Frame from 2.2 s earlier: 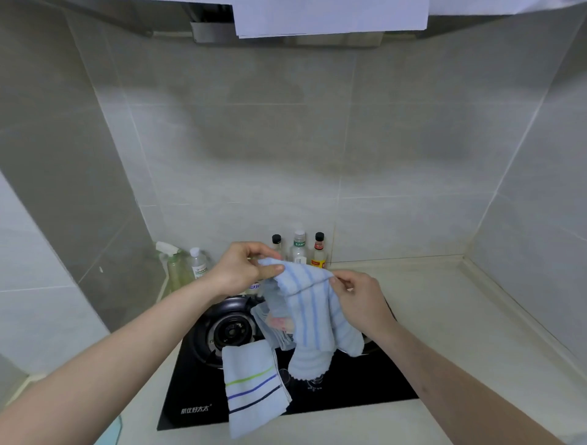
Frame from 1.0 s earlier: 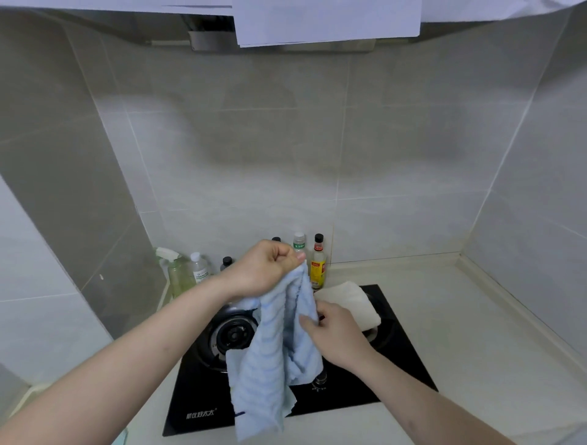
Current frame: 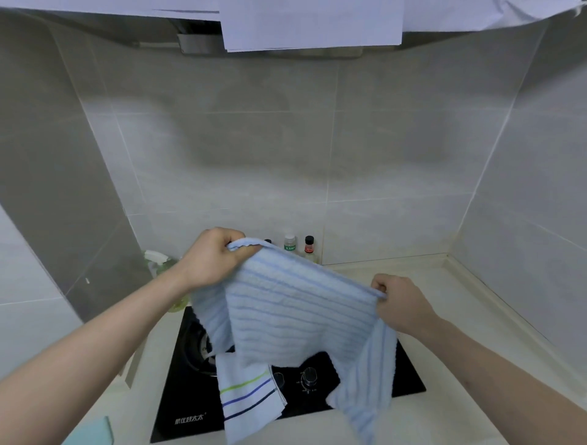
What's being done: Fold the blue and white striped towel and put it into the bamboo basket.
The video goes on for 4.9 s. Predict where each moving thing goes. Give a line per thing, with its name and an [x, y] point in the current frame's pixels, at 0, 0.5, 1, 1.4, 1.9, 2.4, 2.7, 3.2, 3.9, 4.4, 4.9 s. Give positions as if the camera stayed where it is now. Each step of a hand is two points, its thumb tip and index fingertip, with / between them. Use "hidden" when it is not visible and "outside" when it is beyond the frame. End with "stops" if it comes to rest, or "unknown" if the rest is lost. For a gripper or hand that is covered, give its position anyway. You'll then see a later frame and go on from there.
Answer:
blue and white striped towel: [298, 317] [283, 328] [345, 305] [358, 292] [386, 258] [440, 255] [452, 255] [481, 199] [477, 318] [457, 365] [512, 412]
left hand: [256, 245]/[228, 257] [320, 248]/[293, 249] [330, 311]/[328, 284] [324, 248]/[323, 246] [385, 196]/[378, 192] [459, 177]/[455, 179] [434, 187]/[420, 186] [441, 113]/[427, 115] [478, 340]/[440, 339] [475, 413]/[436, 429] outside
right hand: [390, 305]/[383, 303] [298, 296]/[301, 261] [338, 216]/[329, 227] [403, 204]/[399, 212] [483, 199]/[483, 190] [458, 225]/[449, 218] [476, 202]/[481, 208] [540, 121]/[533, 119] [525, 326]/[543, 323] [528, 400]/[547, 386] outside

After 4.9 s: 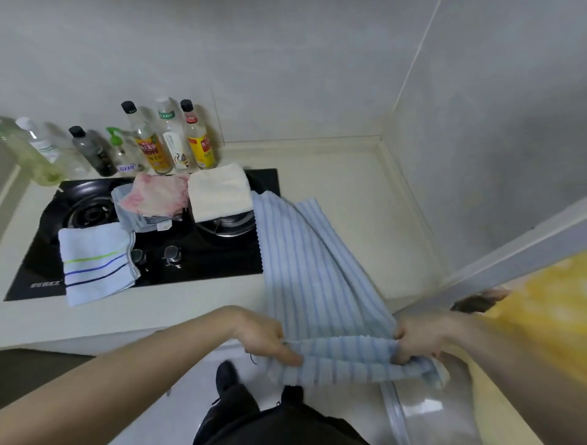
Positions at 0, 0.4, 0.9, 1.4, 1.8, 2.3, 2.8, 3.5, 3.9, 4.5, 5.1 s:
blue and white striped towel: [321, 294] [320, 290] [310, 271] [314, 266] [314, 269] [315, 270] [318, 261] [320, 245] [323, 257] [322, 262] [325, 266]
left hand: [305, 359]/[271, 366] [289, 296]/[255, 295] [271, 233]/[262, 242] [268, 214]/[267, 217] [271, 220]/[275, 214] [283, 229]/[287, 220] [281, 210]/[282, 206] [271, 216]/[279, 215] [271, 260]/[282, 254] [293, 283]/[283, 281] [277, 291]/[280, 291]
right hand: [395, 361]/[403, 361] [375, 302]/[376, 306] [369, 235]/[364, 236] [358, 223]/[360, 226] [348, 223]/[350, 225] [340, 231]/[339, 214] [349, 215]/[354, 213] [361, 217]/[368, 210] [367, 248]/[371, 241] [369, 278]/[365, 276] [374, 289]/[366, 289]

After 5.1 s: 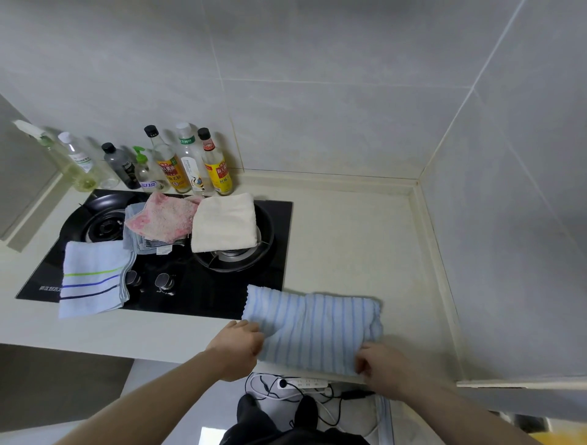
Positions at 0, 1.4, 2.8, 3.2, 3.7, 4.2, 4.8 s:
blue and white striped towel: [314, 330] [315, 330] [291, 334] [292, 330] [296, 326] [301, 327] [300, 330]
left hand: [251, 351]/[256, 350] [302, 375]/[312, 331] [260, 325]/[265, 319] [280, 307]/[261, 294] [272, 307]/[277, 299] [268, 333]/[281, 327] [290, 336]/[268, 311]
right hand: [367, 372]/[359, 370] [359, 339]/[363, 335] [279, 322]/[283, 294] [308, 304]/[329, 288] [315, 304]/[317, 298] [334, 340]/[323, 329] [308, 342]/[316, 325]

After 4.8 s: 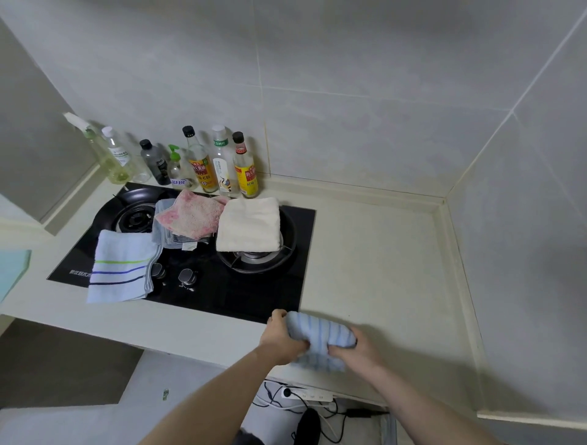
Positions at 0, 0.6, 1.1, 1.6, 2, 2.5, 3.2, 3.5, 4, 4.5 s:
blue and white striped towel: [318, 339] [173, 311] outside outside hidden hidden hidden hidden hidden outside
left hand: [309, 344]/[287, 316] [138, 322]/[143, 313] outside outside unknown
right hand: [326, 352]/[335, 335] [175, 306]/[177, 291] outside outside unknown

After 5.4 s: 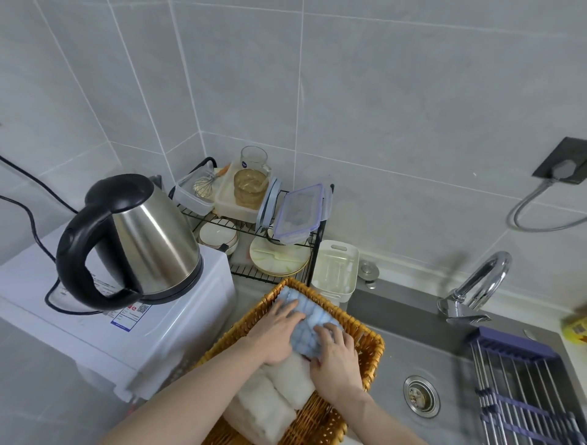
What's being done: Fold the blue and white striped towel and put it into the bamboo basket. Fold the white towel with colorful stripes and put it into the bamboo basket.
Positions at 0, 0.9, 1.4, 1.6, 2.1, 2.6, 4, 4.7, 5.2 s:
left hand: [282, 334]/[303, 309] [265, 419]/[279, 381] outside/[274, 412] outside outside unknown
right hand: [317, 356]/[317, 324] [333, 419]/[339, 370] outside/[348, 429] outside outside unknown

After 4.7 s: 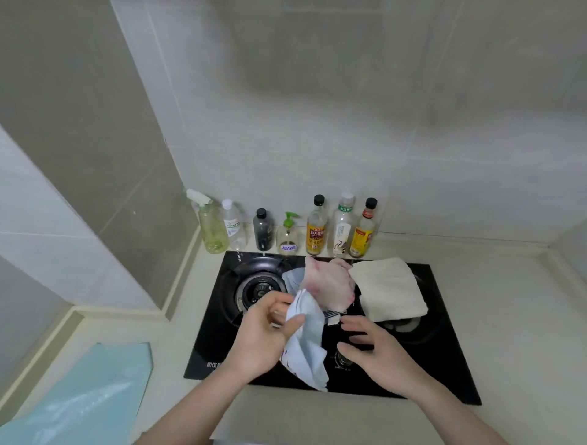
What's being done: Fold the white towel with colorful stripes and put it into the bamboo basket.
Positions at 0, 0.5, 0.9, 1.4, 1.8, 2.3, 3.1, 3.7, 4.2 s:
white towel with colorful stripes: [305, 339] [332, 331] [394, 320] [460, 353] outside [583, 442] outside outside outside
left hand: [303, 316]/[298, 304] [333, 242]/[336, 256] [391, 228]/[375, 237] [412, 175]/[399, 187] outside [478, 212]/[438, 234] outside [567, 338]/[559, 318] outside
right hand: [339, 346]/[339, 320] [365, 283]/[369, 285] [452, 290]/[461, 298] [533, 315]/[536, 323] [531, 390]/[492, 319] outside outside outside outside

